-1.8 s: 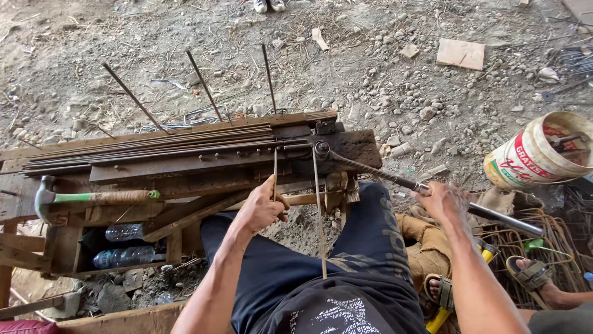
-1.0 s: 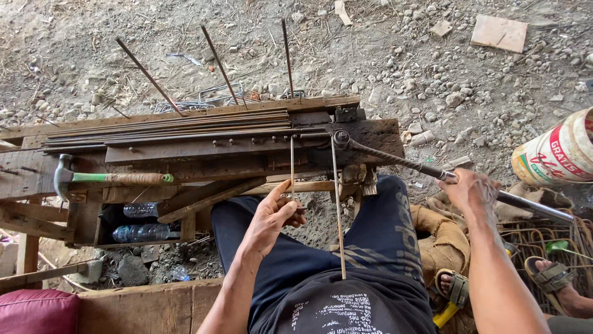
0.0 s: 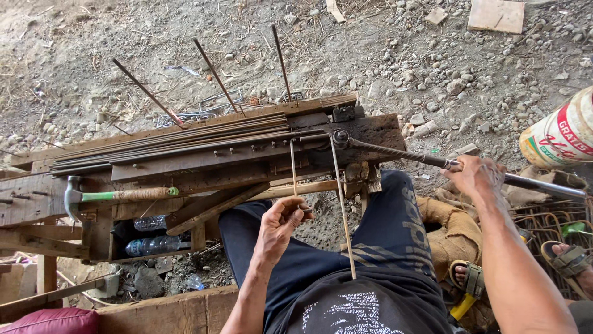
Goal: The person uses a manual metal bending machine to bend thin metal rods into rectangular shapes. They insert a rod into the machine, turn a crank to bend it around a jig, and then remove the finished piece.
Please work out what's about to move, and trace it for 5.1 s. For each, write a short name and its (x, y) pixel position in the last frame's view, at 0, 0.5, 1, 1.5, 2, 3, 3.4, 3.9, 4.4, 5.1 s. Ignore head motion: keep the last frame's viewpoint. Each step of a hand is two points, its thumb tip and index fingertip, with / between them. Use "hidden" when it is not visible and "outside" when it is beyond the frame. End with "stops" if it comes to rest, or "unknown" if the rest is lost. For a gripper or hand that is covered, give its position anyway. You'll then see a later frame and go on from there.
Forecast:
thin bent metal rod (rectangular stirrup): (318, 178) (320, 148) (321, 112) (341, 158) (332, 176) (302, 153) (297, 157) (297, 156) (296, 163) (297, 153)
long metal bending lever with chrome handle: (461, 167) (455, 141) (442, 102) (394, 66) (314, 52) (314, 52) (314, 52) (318, 56) (407, 80) (407, 80)
left hand: (301, 212)/(304, 200) (295, 156)/(298, 152) (271, 120)/(276, 113) (268, 172)/(279, 163) (268, 179)/(277, 171) (257, 162)/(251, 147) (256, 164)/(251, 148) (258, 163)/(253, 148) (256, 168)/(248, 155) (341, 169)/(333, 174)
right hand: (441, 175)/(455, 172) (394, 155)/(392, 131) (352, 78)/(353, 88) (438, 103)/(421, 106) (420, 132)/(408, 136) (365, 124)/(357, 136) (353, 98)/(352, 104) (326, 94)/(312, 93) (408, 88)/(410, 87) (409, 79)/(407, 76)

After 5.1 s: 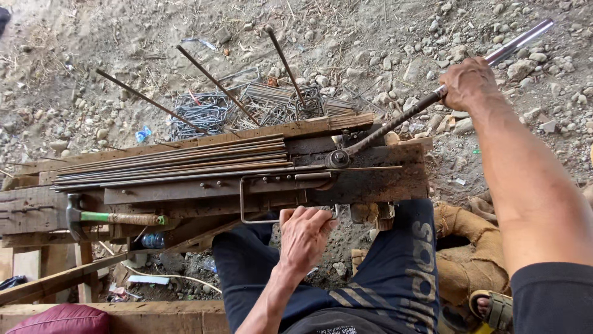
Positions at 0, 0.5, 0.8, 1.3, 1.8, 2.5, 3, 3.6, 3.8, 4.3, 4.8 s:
long metal bending lever with chrome handle: (445, 91) (471, 113) (488, 147) (489, 198) (486, 226) (485, 217) (484, 216) (486, 218) (487, 214) (486, 195) (488, 189)
left hand: (339, 222)/(331, 222) (337, 223)/(334, 220) (334, 223)/(332, 222) (330, 224)/(329, 225) (330, 225)/(331, 222) (332, 228)/(333, 217) (333, 227)/(334, 222) (338, 230)/(333, 225) (344, 231)/(329, 228) (278, 229)/(263, 186) (259, 210)/(275, 181)
right hand: (450, 87)/(448, 81) (477, 111)/(484, 112) (522, 137)/(534, 131) (481, 204)/(493, 209) (473, 232)/(490, 235) (476, 223)/(489, 226) (476, 222)/(490, 224) (473, 225)/(491, 226) (477, 221)/(491, 216) (476, 207)/(496, 194) (488, 199)/(494, 200)

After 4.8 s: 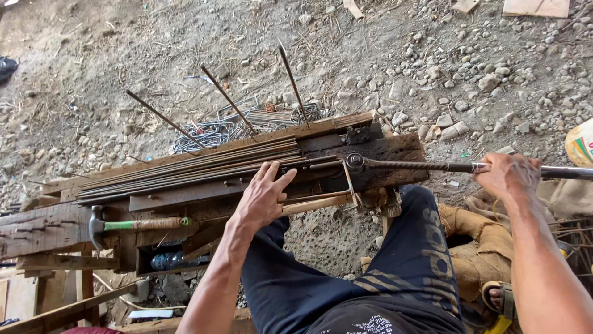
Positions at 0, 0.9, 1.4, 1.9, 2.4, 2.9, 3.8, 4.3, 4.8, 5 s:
thin bent metal rod (rectangular stirrup): (310, 183) (333, 207) (348, 233) (334, 227) (323, 208) (331, 207) (330, 207) (328, 207) (328, 205) (332, 208)
long metal bending lever with chrome handle: (480, 168) (331, 76) (331, 76) (331, 76) (331, 76) (331, 76) (347, 76) (430, 88) (466, 119) (479, 141)
left hand: (280, 198)/(293, 169) (342, 242)/(347, 233) (365, 284)/(332, 231) (371, 281)/(354, 250) (362, 247)/(341, 217) (370, 243)/(353, 214) (366, 248)/(354, 218) (364, 249)/(352, 218) (363, 241)/(350, 209) (365, 244)/(355, 212)
right hand: (482, 176)/(487, 176) (332, 200)/(345, 143) (366, 227)/(335, 167) (347, 194)/(318, 177) (330, 188)/(329, 189) (369, 171)/(370, 184) (341, 108)/(340, 105) (420, 98)/(427, 96) (461, 119)/(454, 107) (458, 141)/(467, 151)

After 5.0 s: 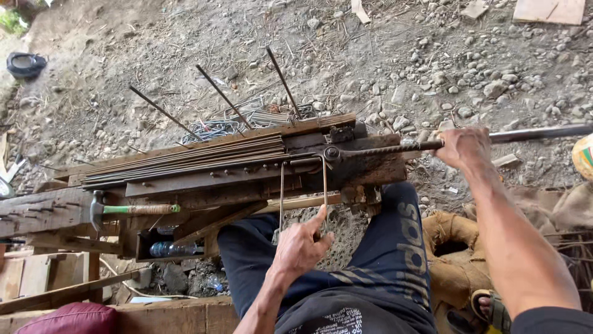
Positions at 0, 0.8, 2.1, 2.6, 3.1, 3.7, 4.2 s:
thin bent metal rod (rectangular stirrup): (303, 199) (303, 198) (297, 168) (304, 164) (331, 186) (299, 210) (301, 221)
long metal bending lever with chrome handle: (454, 142) (442, 237) (453, 198) (455, 189) (457, 180) (316, 77) (316, 77)
left hand: (330, 234)/(325, 205) (328, 231)/(322, 205) (315, 139)/(317, 151) (320, 149)/(329, 158) (257, 173)/(261, 178) (244, 223)/(248, 232) (246, 231)/(252, 235)
right hand: (439, 142)/(446, 152) (422, 236)/(438, 245) (435, 195)/(454, 200) (449, 185)/(456, 189) (416, 179)/(408, 154) (360, 149)/(304, 143) (333, 176)/(312, 169)

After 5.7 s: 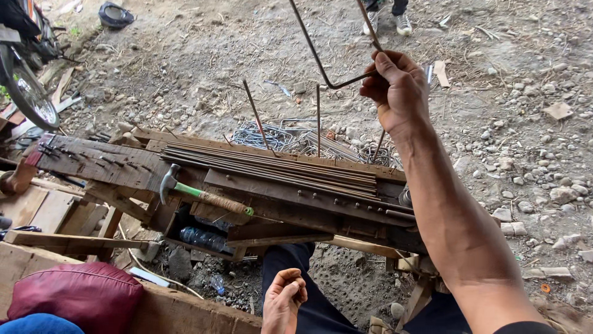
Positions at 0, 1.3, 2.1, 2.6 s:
thin bent metal rod (rectangular stirrup): (335, 37) (300, 147) (307, 150) (311, 151)
right hand: (377, 59)/(375, 57) (330, 138)/(327, 138) (337, 140)/(336, 139) (341, 142)/(340, 145)

